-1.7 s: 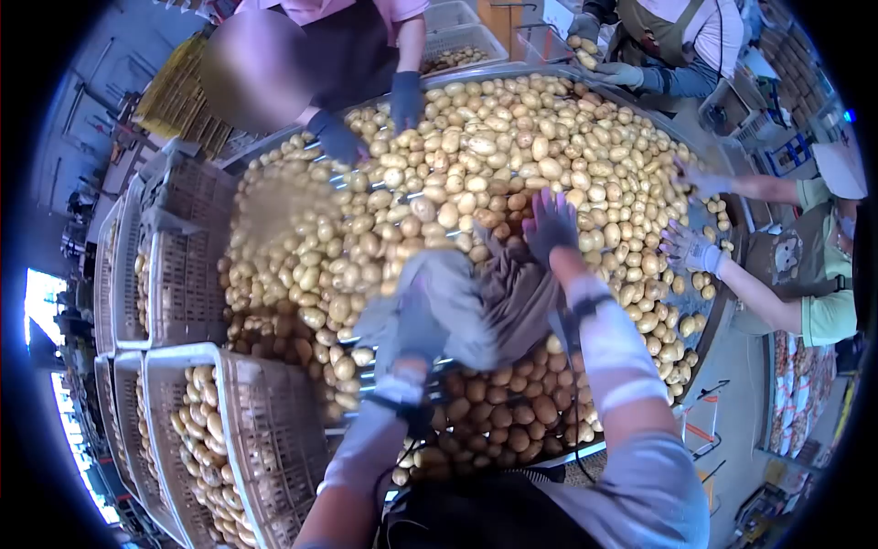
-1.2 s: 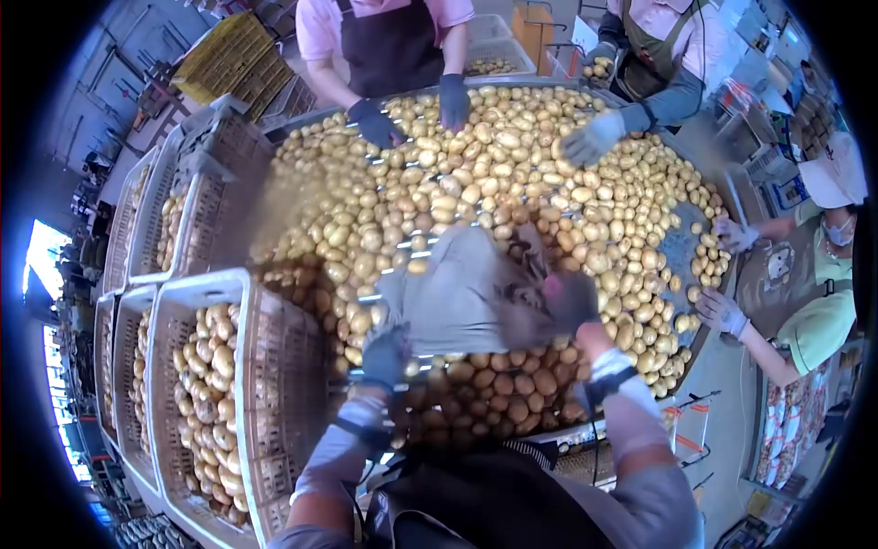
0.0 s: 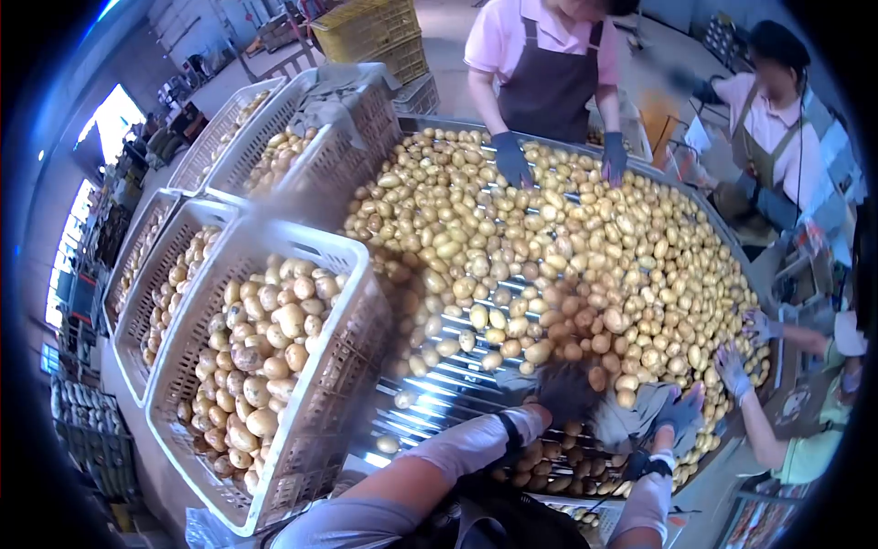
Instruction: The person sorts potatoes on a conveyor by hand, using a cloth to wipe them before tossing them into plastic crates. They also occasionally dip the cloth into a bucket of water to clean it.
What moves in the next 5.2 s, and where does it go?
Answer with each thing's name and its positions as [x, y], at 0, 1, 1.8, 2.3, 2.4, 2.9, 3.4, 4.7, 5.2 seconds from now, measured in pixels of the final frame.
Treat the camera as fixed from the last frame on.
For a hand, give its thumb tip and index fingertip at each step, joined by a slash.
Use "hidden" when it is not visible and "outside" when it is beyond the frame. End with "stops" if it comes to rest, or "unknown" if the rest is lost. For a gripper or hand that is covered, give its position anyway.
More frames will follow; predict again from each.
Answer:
gray wiping cloth: [604, 409] [406, 298] [445, 337] [549, 385] [553, 379] [448, 245] [454, 262] [561, 476] [591, 362]
left hand: [587, 399]/[594, 377] [399, 412]/[389, 395] [439, 390]/[403, 369] [508, 410]/[516, 388] [471, 396]/[476, 372] [447, 346]/[434, 321] [464, 328]/[450, 300] [490, 362]/[489, 330] [557, 347]/[560, 322]
right hand: [673, 389]/[696, 378] [374, 219]/[364, 195] [436, 292]/[450, 291] [595, 352]/[594, 352] [619, 334]/[610, 333] [435, 191]/[444, 163] [449, 225]/[464, 218] [694, 484]/[715, 471] [629, 374]/[654, 354]

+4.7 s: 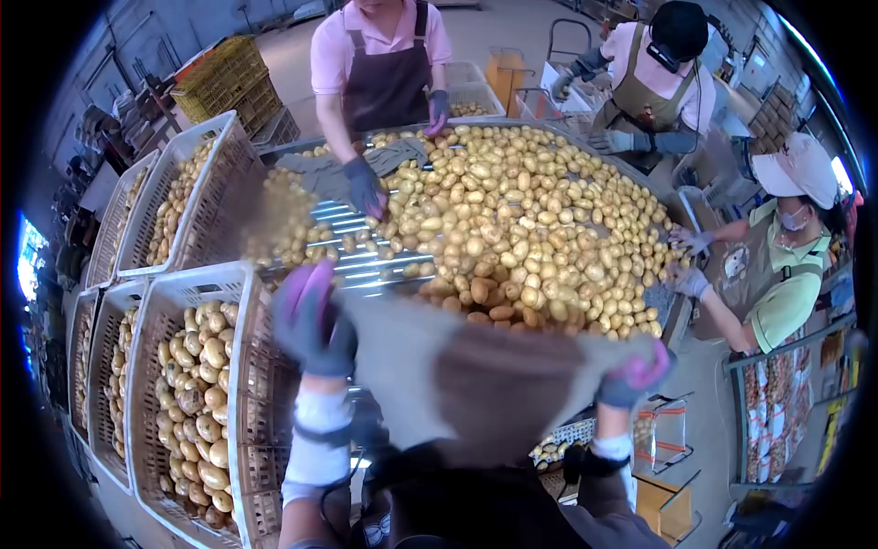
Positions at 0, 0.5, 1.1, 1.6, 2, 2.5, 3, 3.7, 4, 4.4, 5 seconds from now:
gray wiping cloth: [466, 377] [489, 296] [481, 301] [466, 288] [465, 306] [487, 307] [508, 289] [477, 359] [488, 334] [505, 311] [486, 279]
left hand: [345, 289]/[328, 258] [452, 296]/[446, 274] [469, 318]/[456, 282] [418, 331]/[410, 310] [400, 325]/[395, 300] [425, 322]/[413, 310] [354, 246]/[353, 238] [437, 414]/[430, 386] [470, 362]/[471, 341] [470, 367]/[471, 335] [464, 318]/[456, 297]
right hand: [632, 348]/[652, 331] [532, 293]/[548, 267] [494, 316]/[493, 288] [513, 304]/[523, 286] [531, 321]/[535, 311] [591, 287]/[586, 282] [677, 243]/[679, 238] [539, 392]/[552, 366] [537, 350]/[562, 317] [522, 353]/[543, 326] [501, 287]/[515, 263]

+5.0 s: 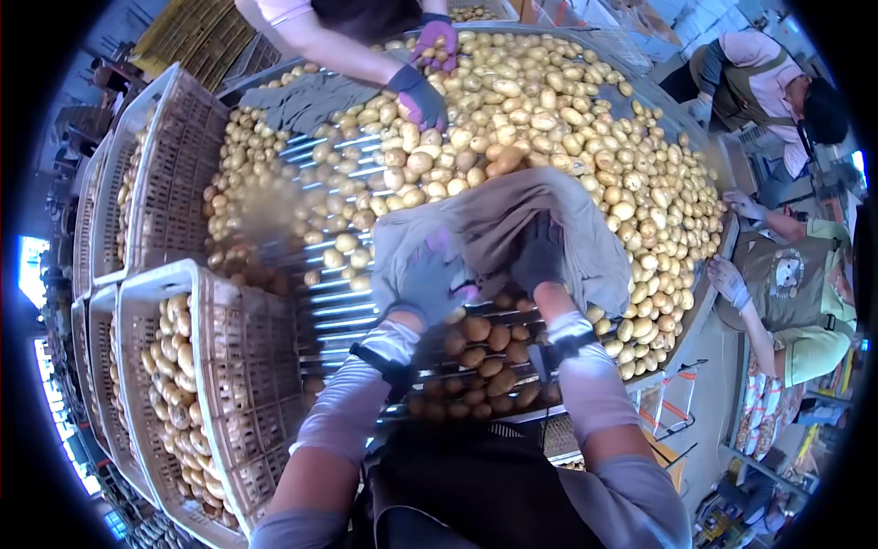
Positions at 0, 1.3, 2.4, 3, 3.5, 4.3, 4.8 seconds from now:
gray wiping cloth: [497, 233] [422, 345] [379, 212] [417, 183] [484, 261] [517, 240] [491, 289]
left hand: [467, 287]/[458, 257] [363, 417]/[353, 399] [289, 182]/[264, 147] [392, 174]/[380, 142] [478, 303]/[474, 282] [501, 255]/[493, 219] [455, 366]/[447, 320]
right hand: [514, 243]/[534, 213] [417, 414]/[416, 404] [478, 104]/[486, 104] [416, 135]/[421, 106] [518, 276]/[531, 243] [560, 167]/[573, 152] [595, 317]/[608, 297]

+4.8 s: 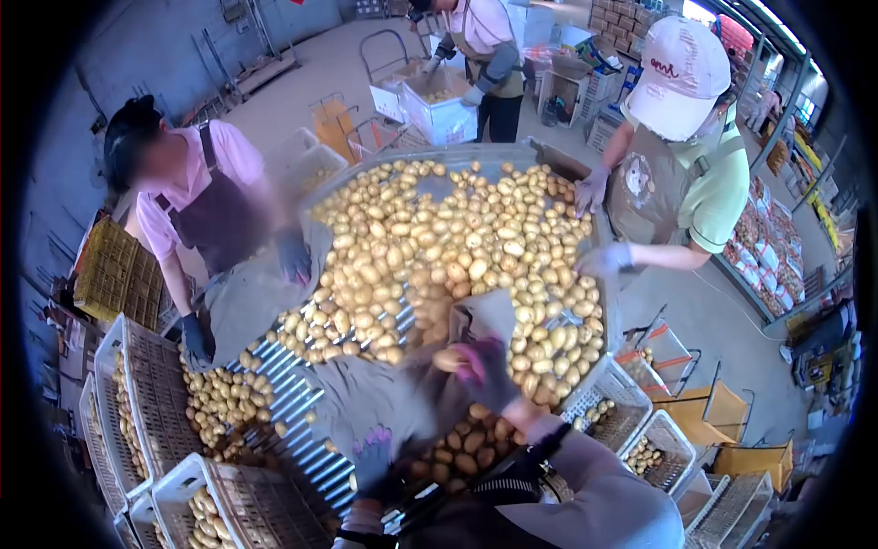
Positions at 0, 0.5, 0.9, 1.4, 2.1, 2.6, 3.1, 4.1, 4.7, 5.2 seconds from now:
gray wiping cloth: [405, 391] [410, 388] [403, 377] [406, 342] [401, 391] [376, 416] [441, 449] [396, 441] [337, 494] [398, 448]
yellow potato: [449, 360] [527, 388] hidden hidden hidden hidden hidden hidden hidden hidden
left hand: [413, 458]/[388, 429] [403, 447]/[393, 428] [392, 448]/[380, 426] [408, 391]/[396, 371] [416, 448]/[402, 423] [321, 458]/[326, 445] [411, 482]/[383, 456] [347, 487]/[339, 475] [346, 519]/[324, 512] [411, 472]/[377, 446]
right hand: [464, 365]/[465, 346] [518, 388]/[536, 362] [422, 320]/[427, 290] [419, 281]/[422, 257] [370, 358]/[363, 325] [423, 378]/[422, 362] [483, 420]/[482, 387] [447, 348]/[442, 329] [384, 501]/[373, 503] [420, 439]/[406, 435]

